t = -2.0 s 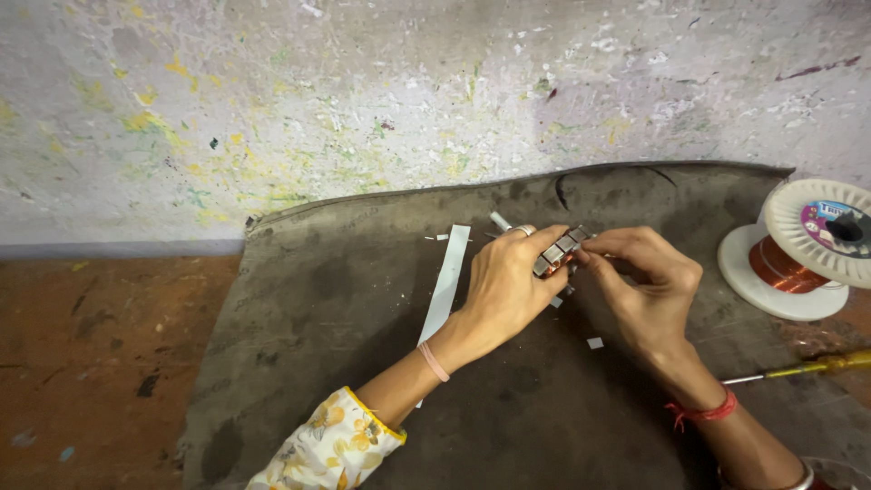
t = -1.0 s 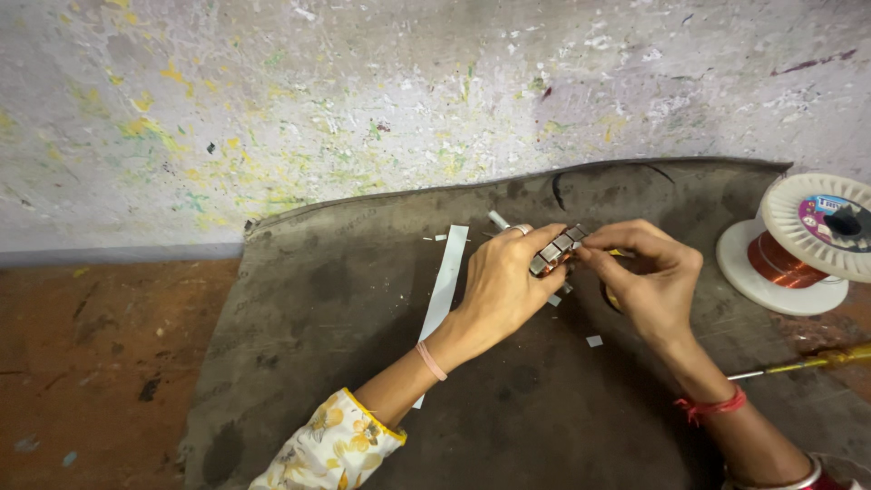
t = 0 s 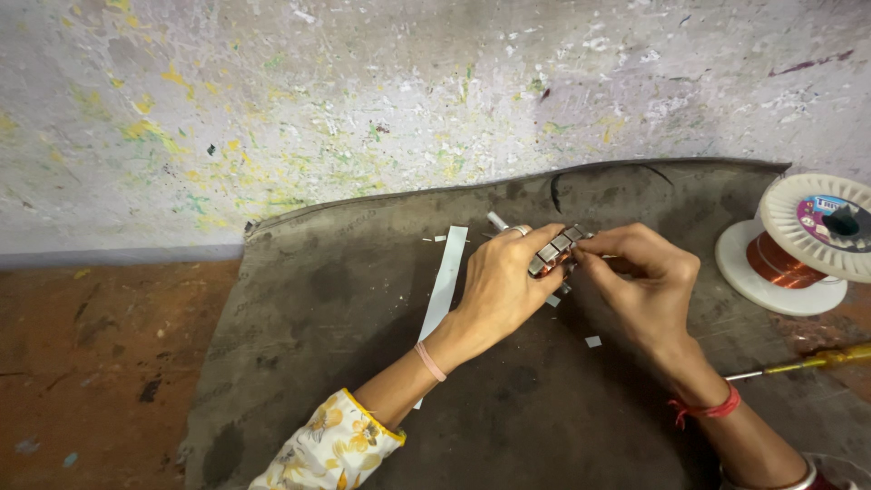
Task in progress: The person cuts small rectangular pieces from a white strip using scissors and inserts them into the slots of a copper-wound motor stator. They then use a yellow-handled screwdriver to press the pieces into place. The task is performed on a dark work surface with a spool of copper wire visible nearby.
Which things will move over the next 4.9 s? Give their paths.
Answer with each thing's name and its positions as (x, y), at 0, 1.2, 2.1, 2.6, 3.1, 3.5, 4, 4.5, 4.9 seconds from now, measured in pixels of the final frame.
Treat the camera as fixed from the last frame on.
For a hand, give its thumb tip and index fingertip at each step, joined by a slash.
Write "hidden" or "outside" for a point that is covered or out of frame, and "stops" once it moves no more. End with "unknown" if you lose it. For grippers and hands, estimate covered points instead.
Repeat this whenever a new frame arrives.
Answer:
right hand: (587, 252)/(586, 237) (585, 254)/(589, 245) (584, 248)/(591, 242) (597, 270)/(583, 240) (590, 270)/(571, 241) (591, 269)/(569, 241) (600, 259)/(586, 233) (578, 254)/(587, 226) (577, 253)/(587, 231)

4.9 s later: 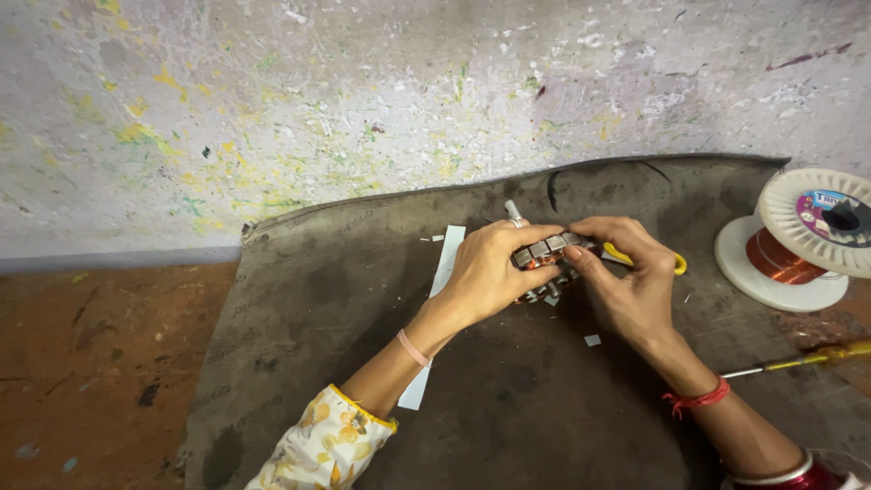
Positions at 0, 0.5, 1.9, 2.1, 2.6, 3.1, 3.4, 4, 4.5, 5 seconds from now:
copper-wound motor stator: (543, 260) (543, 260) (528, 244) (529, 242) (519, 250) (509, 256) stops
long white paper strip: (434, 294) (434, 294) (434, 294) (434, 294) (434, 294) (434, 294) (441, 333) (437, 321) (417, 299) (407, 316)
left hand: (557, 274)/(559, 230) (558, 272)/(559, 228) (510, 270)/(487, 225) (511, 265)/(483, 205) (506, 247)/(499, 213) (457, 287)/(476, 225) (441, 249)/(462, 225) (437, 256)/(443, 242) (430, 237)/(436, 226) (454, 205)/(456, 203)
right hand: (569, 250)/(577, 228) (569, 252)/(577, 225) (572, 257)/(580, 223) (574, 261)/(582, 223) (576, 269)/(569, 247) (578, 269)/(574, 256) (608, 252)/(606, 238) (618, 271)/(629, 242) (607, 271)/(611, 257) (560, 306)/(565, 292)

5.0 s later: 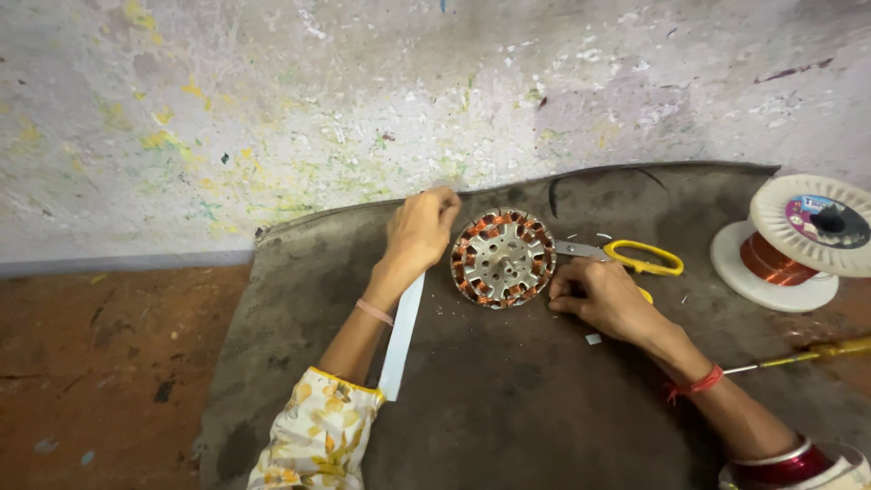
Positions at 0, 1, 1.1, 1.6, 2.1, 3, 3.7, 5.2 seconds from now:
small white paper piece: (553, 302) (571, 247) (570, 246) (569, 250) (545, 189) (540, 200) (515, 201) (508, 206)
left hand: (452, 209)/(454, 208) (486, 206)/(493, 208) (486, 210)/(492, 212) (491, 211)/(505, 206) (493, 208)/(503, 206) (497, 211)/(499, 190) (502, 217)/(506, 198) (504, 212)/(507, 196)
right hand: (553, 307)/(558, 293) (588, 253)/(584, 243) (587, 252)/(586, 241) (581, 248)/(583, 233) (550, 187)/(550, 175) (549, 204)/(549, 193) (530, 199)/(526, 188) (525, 205)/(512, 195)

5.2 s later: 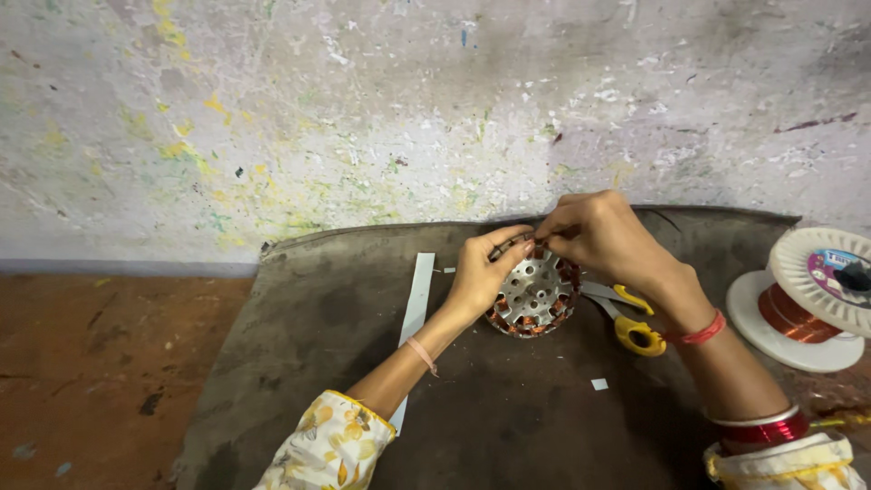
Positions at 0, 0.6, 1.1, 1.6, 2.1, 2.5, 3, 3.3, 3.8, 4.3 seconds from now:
right hand: (552, 240)/(539, 229) (553, 229)/(547, 215) (535, 245)/(529, 223) (540, 238)/(534, 228) (544, 239)/(537, 234) (535, 242)/(527, 228) (540, 236)/(534, 229) (538, 241)/(536, 230) stops

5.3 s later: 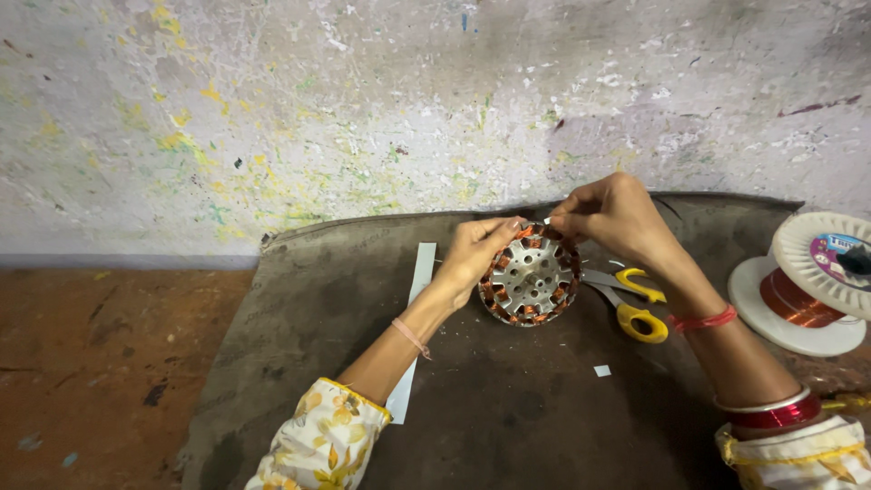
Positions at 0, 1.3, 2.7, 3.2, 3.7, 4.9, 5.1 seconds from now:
copper-wound motor stator: (528, 275) (518, 267) (504, 254) (502, 255) (503, 256) (510, 258) (511, 259)
small white paper piece: (547, 220) (520, 210) (527, 225) (522, 225) (522, 226) (559, 248) (556, 257)
left hand: (518, 225)/(528, 226) (517, 233)/(508, 220) (518, 246)/(513, 221) (517, 247)/(514, 221) (519, 248)/(515, 220) (512, 239)/(517, 215) (515, 241)/(521, 217)
right hand: (558, 223)/(556, 220) (533, 216)/(528, 211) (532, 230)/(536, 222) (530, 231)/(531, 222) (530, 232)/(532, 224) (572, 245)/(568, 245) (568, 247)/(566, 248)

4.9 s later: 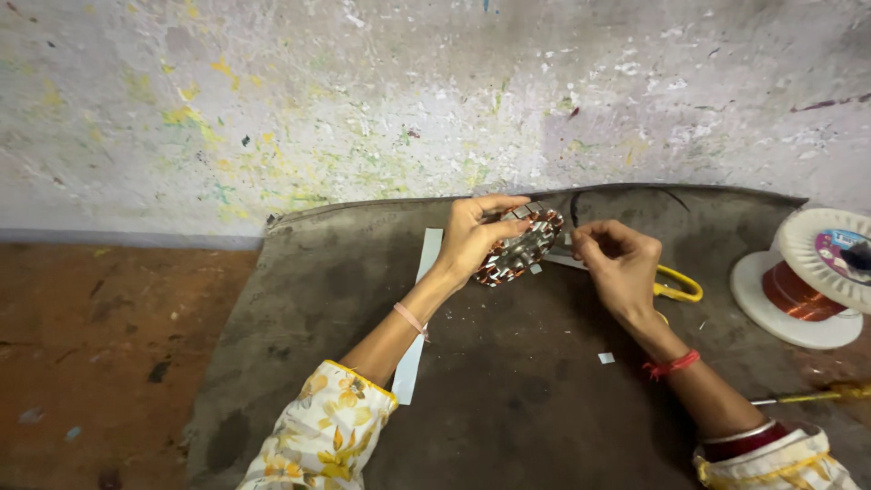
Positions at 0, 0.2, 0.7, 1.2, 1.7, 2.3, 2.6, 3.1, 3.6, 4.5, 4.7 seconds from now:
copper-wound motor stator: (519, 246) (520, 247) (529, 243) (539, 240) stops
small white paper piece: (568, 238) (565, 247) (553, 310) stops
left hand: (520, 227)/(527, 204) (524, 230)/(531, 206) (528, 229)/(523, 203) (530, 235)/(532, 222) (522, 231)/(534, 218) (525, 238)/(538, 228) (526, 239)/(538, 230) (531, 241)/(540, 230) (539, 239)/(541, 225) (529, 232)/(534, 220) (530, 234)/(535, 222)
right hand: (581, 235)/(577, 236) (577, 237)/(575, 238) (548, 243)/(559, 201) (557, 234)/(564, 204) (557, 236)/(564, 205) (555, 243)/(557, 223) (554, 235)/(559, 223) (551, 232)/(563, 224) (552, 232)/(562, 223) (561, 233)/(559, 226) (596, 215)/(597, 197)

